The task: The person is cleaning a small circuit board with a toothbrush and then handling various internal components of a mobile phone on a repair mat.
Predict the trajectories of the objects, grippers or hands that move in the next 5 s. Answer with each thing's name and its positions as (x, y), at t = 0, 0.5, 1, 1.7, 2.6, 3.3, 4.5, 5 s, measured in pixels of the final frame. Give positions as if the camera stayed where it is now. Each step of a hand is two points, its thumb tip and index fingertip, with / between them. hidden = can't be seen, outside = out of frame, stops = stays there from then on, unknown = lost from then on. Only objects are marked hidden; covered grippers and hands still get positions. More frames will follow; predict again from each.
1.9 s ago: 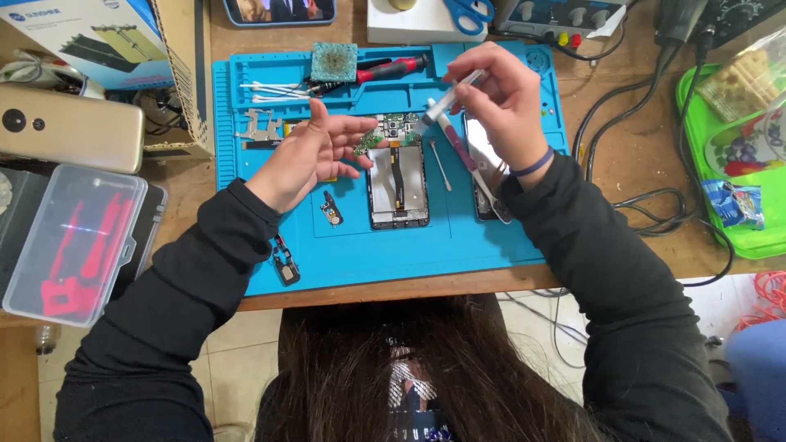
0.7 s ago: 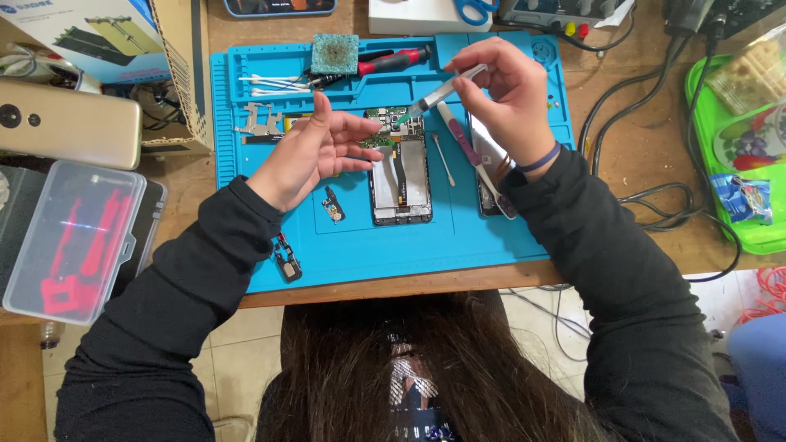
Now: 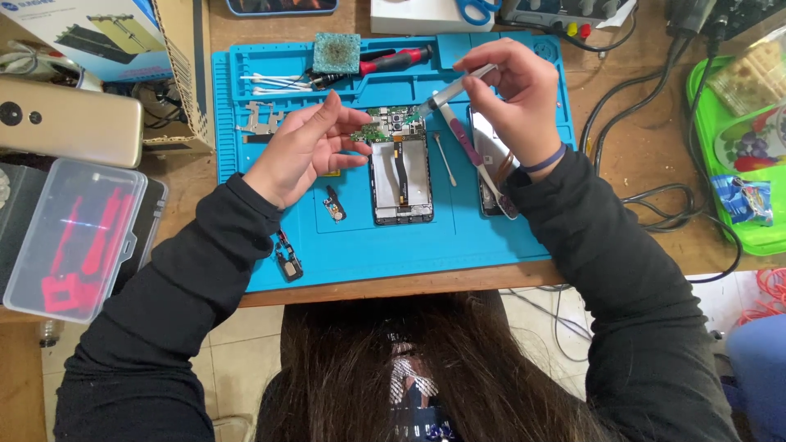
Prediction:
small green circuit board: (370, 134) (371, 136) (370, 136) (367, 132) (377, 124) (393, 148) (375, 127) (376, 131)
clear syringe with green tip: (450, 91) (442, 91) (443, 90) (424, 80) stops
purple, white and green toothbrush: (475, 158) (475, 158) (475, 158) (475, 158) (475, 120) (439, 134) (475, 93) (466, 95)
left hand: (335, 98)/(364, 117) (337, 97)/(368, 120) (335, 98)/(368, 121) (345, 102)/(367, 115) (332, 90)/(374, 109) (345, 103)/(407, 127) (307, 98)/(385, 103) (313, 102)/(388, 107)
right hand: (461, 77)/(465, 61) (459, 78)/(461, 61) (460, 75)/(461, 60) (437, 79)/(439, 60) (457, 89)/(445, 87) (405, 155)/(410, 121) (512, 58)/(529, 59) (510, 59)/(521, 62)

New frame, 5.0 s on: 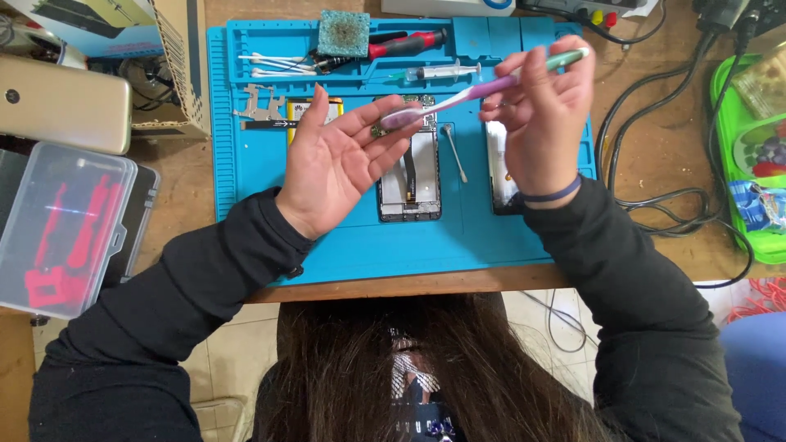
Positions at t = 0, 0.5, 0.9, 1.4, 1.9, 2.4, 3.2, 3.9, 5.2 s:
small green circuit board: (386, 125) (385, 125) (388, 123) (397, 128) (399, 127) (388, 126) (373, 145) (366, 130) (374, 122)
purple, white and green toothbrush: (485, 90) (472, 99) (476, 95) (503, 84) (504, 89) (493, 94) (458, 114) (468, 103) (458, 117)
left hand: (319, 93)/(398, 99) (319, 99)/(396, 102) (318, 99)/(399, 103) (318, 105)/(403, 102) (391, 147)/(400, 106) (388, 150)/(378, 93) (394, 161)/(397, 131) (387, 143)/(375, 110) (392, 142)/(385, 106)
right hand: (535, 52)/(546, 55) (519, 65)/(532, 60) (527, 56)/(538, 54) (567, 41)/(570, 44) (571, 44)/(572, 46) (557, 53)/(558, 50) (512, 77)/(520, 73) (527, 70)/(526, 76) (516, 70)/(517, 70)

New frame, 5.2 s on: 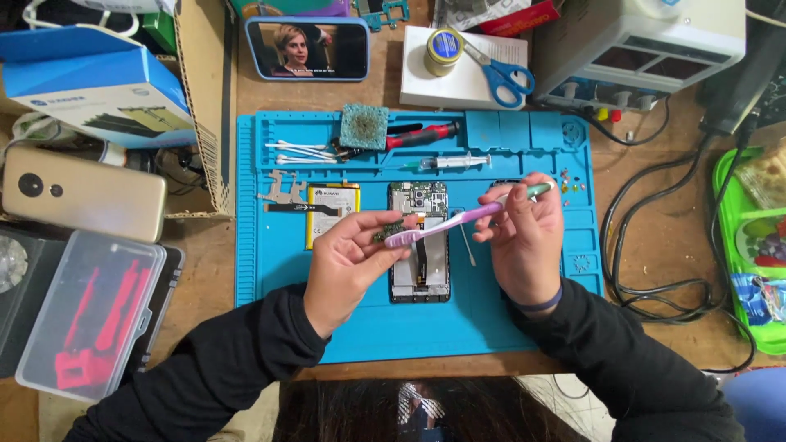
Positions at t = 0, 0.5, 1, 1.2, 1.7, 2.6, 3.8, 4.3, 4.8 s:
small green circuit board: (389, 231) (386, 227) (388, 229) (389, 229) (393, 228) (408, 226) (407, 226) (413, 235) (442, 281)
purple, white and green toothbrush: (469, 215) (468, 216) (470, 218) (471, 218) (463, 212) (488, 200) (472, 208) (499, 197) (540, 220)
left hand: (406, 252)/(401, 215) (399, 245)/(398, 208) (401, 248)/(400, 212) (403, 248)/(400, 210) (402, 242)/(408, 211) (369, 214)/(414, 208) (366, 212)/(414, 206) (386, 232)/(421, 217) (403, 264)/(450, 263)
right hand: (526, 185)/(527, 180) (526, 187)/(525, 181) (527, 185)/(527, 182) (528, 184)/(529, 181) (514, 191)/(520, 179) (543, 169)/(545, 157) (524, 177)/(528, 162) (545, 168)/(550, 154) (596, 183)/(577, 167)

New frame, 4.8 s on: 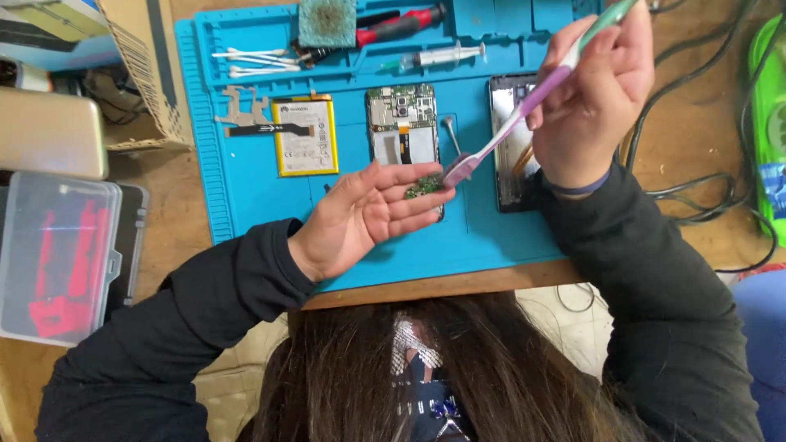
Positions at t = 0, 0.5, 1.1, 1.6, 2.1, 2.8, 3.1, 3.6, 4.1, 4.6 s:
small green circuit board: (425, 185) (440, 226) (440, 233) (437, 226) (426, 228) (432, 208) (422, 212) (415, 215) (418, 223) (418, 226)
purple, white and green toothbrush: (538, 96) (489, 151) (482, 154) (493, 137) (488, 142) (487, 137) (495, 125) (499, 124) stops
left hand: (376, 165)/(435, 167) (396, 187)/(458, 209) (394, 199)/(460, 210) (388, 207)/(453, 202) (380, 198)/(448, 190) (358, 185)/(437, 178) (420, 231)/(428, 183) (415, 238)/(417, 201) (417, 245)/(421, 212) (416, 250)/(422, 214)
right hand: (610, 29)/(585, 17) (522, 83)/(506, 90) (513, 91)/(498, 79) (536, 67)/(521, 68) (533, 80)/(521, 73) (537, 78)/(528, 53) (544, 70)/(533, 52) (528, 74)/(525, 94) stops

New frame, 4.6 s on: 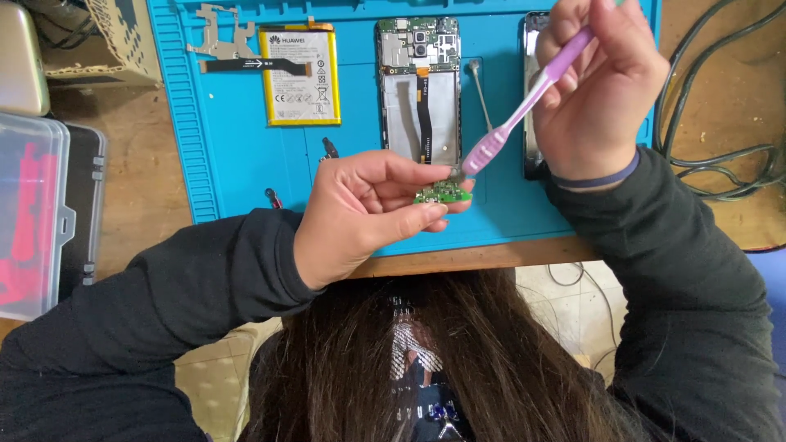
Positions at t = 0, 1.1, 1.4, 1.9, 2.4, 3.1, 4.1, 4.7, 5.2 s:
small green circuit board: (443, 193) (456, 220) (455, 220) (456, 225) (458, 229) (456, 221) (452, 203) (448, 193) (434, 180)
purple, white and green toothbrush: (551, 74) (565, 80) (553, 85) (556, 83) (557, 87) (579, 83) (570, 88) (565, 87) (562, 75)
left hand: (440, 221)/(448, 178) (449, 245)/(464, 205) (449, 244)/(461, 201) (451, 248)/(461, 207) (451, 253)/(466, 212) (451, 234)/(472, 185) (442, 215)/(456, 182) (443, 211)/(462, 168) (418, 178)/(449, 146)
right hand: outside/(587, 28) outside/(588, 29) (584, 4)/(575, 23) (587, 1)/(581, 38) (578, 11)/(566, 51) outside/(610, 29) outside/(595, 4) (601, 0)/outside outside/(618, 8)

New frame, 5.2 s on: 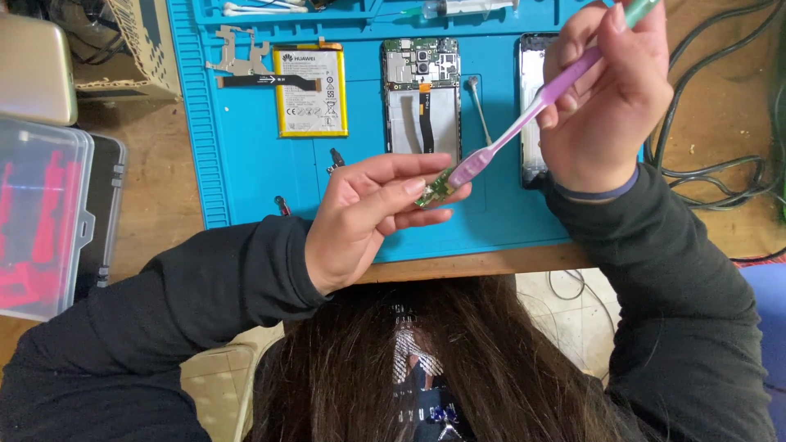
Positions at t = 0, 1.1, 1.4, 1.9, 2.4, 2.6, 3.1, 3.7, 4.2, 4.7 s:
small green circuit board: (436, 188) (427, 172) (426, 173) (428, 173) (429, 181) (428, 172) (434, 172) (436, 185) (437, 188) (434, 197)
purple, white and green toothbrush: (553, 91) (550, 79) (538, 88) (511, 100) (529, 82) (510, 100) (509, 102) (527, 97) (542, 97) (529, 118)
left hand: (421, 186)/(449, 157) (400, 167)/(435, 140) (400, 170)/(437, 143) (403, 172)/(439, 146) (405, 171)/(439, 144) (406, 171)/(437, 146) (407, 174)/(440, 150) (413, 183)/(449, 155) (414, 187)/(449, 157) (418, 191)/(451, 167)
right hand: (607, 18)/(602, 32) (615, 8)/(591, 18) (594, 15)/(585, 14) (551, 37)/(538, 4) (585, 11)/(570, 19) (550, 39)/(548, 22) (550, 41)/(548, 15) (575, 22)/(558, 34) (599, 15)/(573, 36) (576, 44)/(569, 41)

